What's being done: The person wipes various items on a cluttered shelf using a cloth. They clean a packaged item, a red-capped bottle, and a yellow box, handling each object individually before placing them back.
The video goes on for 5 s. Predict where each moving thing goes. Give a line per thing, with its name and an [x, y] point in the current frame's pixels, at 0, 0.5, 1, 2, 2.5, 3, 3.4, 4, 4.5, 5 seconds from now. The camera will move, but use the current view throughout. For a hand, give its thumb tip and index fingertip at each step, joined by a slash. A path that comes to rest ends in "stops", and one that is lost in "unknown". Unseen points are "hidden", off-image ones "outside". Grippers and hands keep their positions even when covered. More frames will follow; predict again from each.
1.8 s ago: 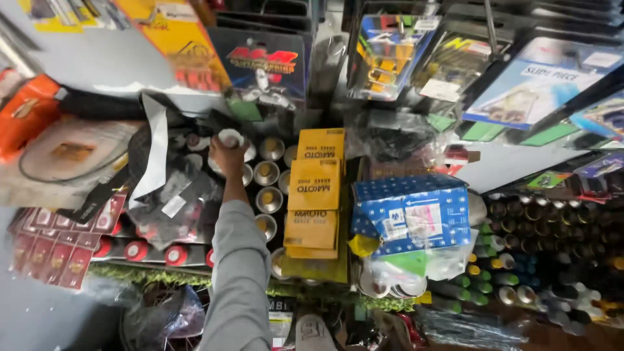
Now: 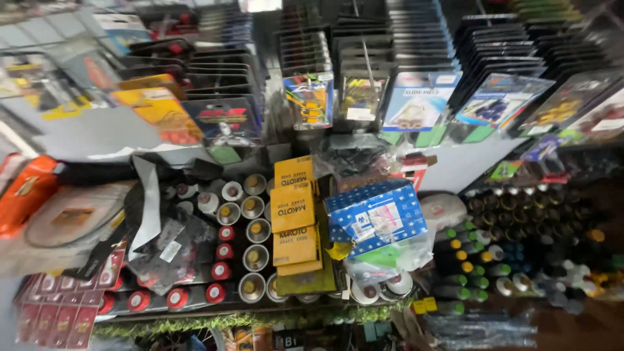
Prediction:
left hand: [276, 344]/[272, 334] outside/[276, 350] outside [293, 338]/[298, 349] [305, 338]/[296, 339] [298, 335]/[297, 329] [287, 328]/[298, 350] outside outside [265, 306]/[259, 308]

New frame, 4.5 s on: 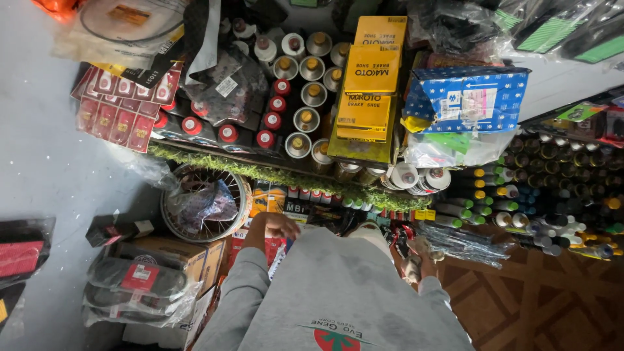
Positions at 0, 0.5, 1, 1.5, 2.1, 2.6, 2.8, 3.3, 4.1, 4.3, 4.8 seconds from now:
air filter in clear printed plastic bag: [226, 87] [226, 87] [226, 87] [231, 88] [240, 83] [276, 113] [274, 112] [279, 111] [317, 103] [341, 119] [375, 134]
beige wiping cloth: [413, 263] [415, 262] [420, 264] [420, 266] [417, 261] [415, 262] [412, 261] [415, 260] [432, 188] [409, 165] [339, 148]
left hand: [290, 238]/[302, 235] [275, 183]/[267, 185] [241, 114]/[237, 106] [228, 109]/[231, 106] [254, 111]/[252, 99] [261, 140]/[262, 142] [257, 127]/[257, 134] [254, 115]/[253, 111] [276, 136]/[274, 128] [300, 144]/[299, 137] [335, 172]/[336, 145]
right hand: [420, 248]/[416, 255] [423, 251]/[417, 255] [428, 252]/[424, 260] [427, 253]/[420, 260] [423, 248]/[417, 255] [419, 246]/[414, 251] [419, 246]/[412, 250] [421, 246]/[414, 249] [432, 213]/[433, 195] [393, 191]/[405, 170] [324, 168]/[341, 146]

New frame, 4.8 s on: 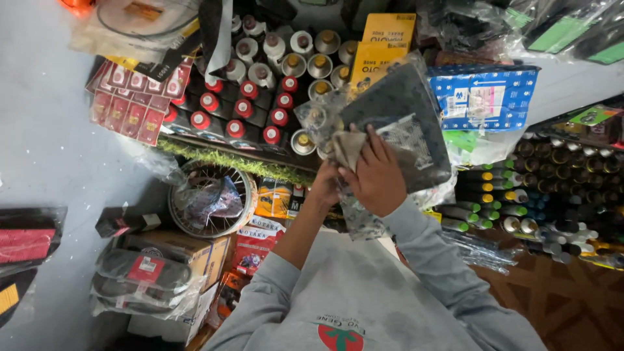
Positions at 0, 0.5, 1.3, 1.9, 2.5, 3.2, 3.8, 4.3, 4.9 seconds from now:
air filter in clear printed plastic bag: [385, 135] [369, 140] [357, 157] [366, 153] [369, 158] [352, 140] [338, 122] [340, 99] [353, 77]
beige wiping cloth: [349, 148] [388, 117] [379, 94] [406, 109] [401, 100] [343, 104] [347, 121] [352, 129] [402, 141]
left hand: [343, 172]/[344, 145] [341, 174]/[341, 146] [346, 183]/[343, 161] [340, 179]/[334, 167] [287, 193]/[280, 157] [331, 158]/[327, 150] [315, 158]/[313, 151] [310, 152]/[310, 143] [314, 139]/[308, 124]
right hand: [334, 167]/[351, 146] [370, 143]/[383, 136] [373, 123]/[374, 112] [395, 115]/[409, 103] [395, 123]/[401, 92] [339, 134]/[352, 127] [348, 151]/[344, 144] [363, 161]/[358, 153] [400, 170]/[402, 163]

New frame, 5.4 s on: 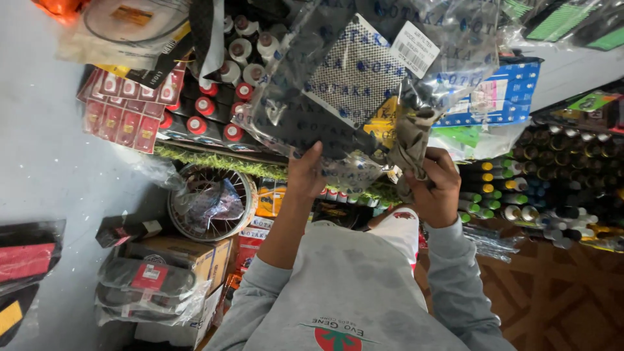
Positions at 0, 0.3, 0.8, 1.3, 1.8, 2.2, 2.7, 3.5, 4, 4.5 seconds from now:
air filter in clear printed plastic bag: [356, 78] [345, 70] [333, 72] [366, 91] [372, 103] [367, 101] [345, 107] [346, 124] [321, 102] [322, 109]
beige wiping cloth: [411, 141] [435, 144] [421, 153] [411, 153] [412, 182] [413, 180] [402, 146] [409, 88] [384, 145] [380, 150]
left hand: [319, 145]/[310, 125] [310, 143]/[311, 129] [301, 141]/[309, 131] [308, 157]/[320, 139] [319, 170]/[337, 153] [311, 171]/[333, 150] [321, 143]/[311, 136] [321, 158]/[318, 147] [291, 151]/[296, 142] [290, 154]/[293, 150]
right hand: [406, 169]/[409, 164] [441, 154]/[439, 167] [433, 147]/[428, 143] [421, 154]/[422, 146] [417, 157]/[415, 147] [420, 157]/[420, 146] [402, 155]/[416, 143] [392, 117]/[399, 96] [389, 156]/[387, 142] [380, 163]/[384, 151]

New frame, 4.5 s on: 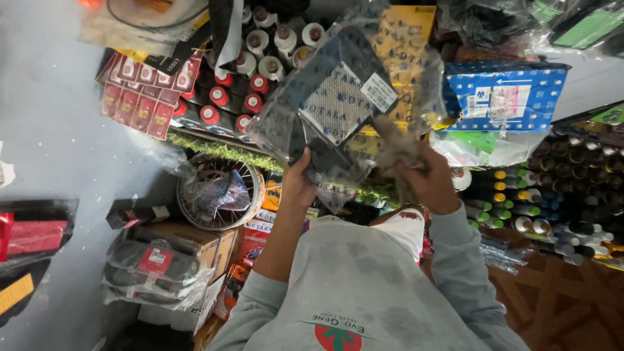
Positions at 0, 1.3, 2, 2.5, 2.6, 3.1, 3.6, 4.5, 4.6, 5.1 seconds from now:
air filter in clear printed plastic bag: [339, 105] [350, 124] [395, 140] [380, 149] [378, 151] [373, 152] [377, 158] [378, 114] [372, 103] [337, 103]
beige wiping cloth: [397, 151] [418, 177] [431, 192] [432, 192] [433, 191] [427, 185] [429, 191] [477, 129] [438, 119] [384, 159]
left hand: [304, 150]/[307, 145] [286, 156]/[301, 149] [317, 111]/[318, 100] [312, 98]/[315, 93] [308, 102]/[311, 102] [292, 117]/[298, 121] [313, 143]/[315, 115] [319, 137]/[322, 131] [323, 136]/[324, 132] [303, 137]/[304, 132]
right hand: [396, 165]/[400, 153] [425, 149]/[425, 153] [423, 166]/[427, 172] [427, 172]/[430, 180] [428, 169]/[430, 178] [427, 167]/[425, 165] [425, 165]/[424, 166] [467, 134]/[497, 115] [417, 140]/[432, 131] [387, 159]/[391, 134]

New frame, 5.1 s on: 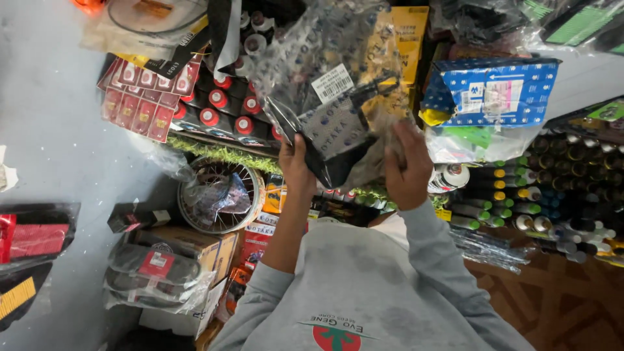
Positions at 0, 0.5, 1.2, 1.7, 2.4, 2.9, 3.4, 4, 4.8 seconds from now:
air filter in clear printed plastic bag: [331, 102] [314, 111] [337, 132] [326, 120] [320, 112] [332, 111] [333, 113] [371, 123] [337, 132]
beige wiping cloth: [378, 156] [374, 177] [383, 198] [361, 158] [333, 168] [349, 157] [367, 150] [340, 178] [406, 113]
left hand: [299, 136]/[300, 132] [284, 144]/[288, 138] [306, 147]/[307, 143] [352, 167]/[325, 140] [312, 160]/[301, 150] [306, 158]/[306, 157] [303, 156]/[306, 161] [333, 165]/[338, 159] [299, 160]/[301, 158]
right hand: [381, 156]/[384, 132] [425, 152]/[426, 142] [387, 189]/[396, 155] [357, 186]/[356, 168] [335, 185]/[338, 156] [347, 161]/[365, 127] [374, 146]/[387, 121] [335, 142]/[330, 126] [415, 114]/[416, 106]

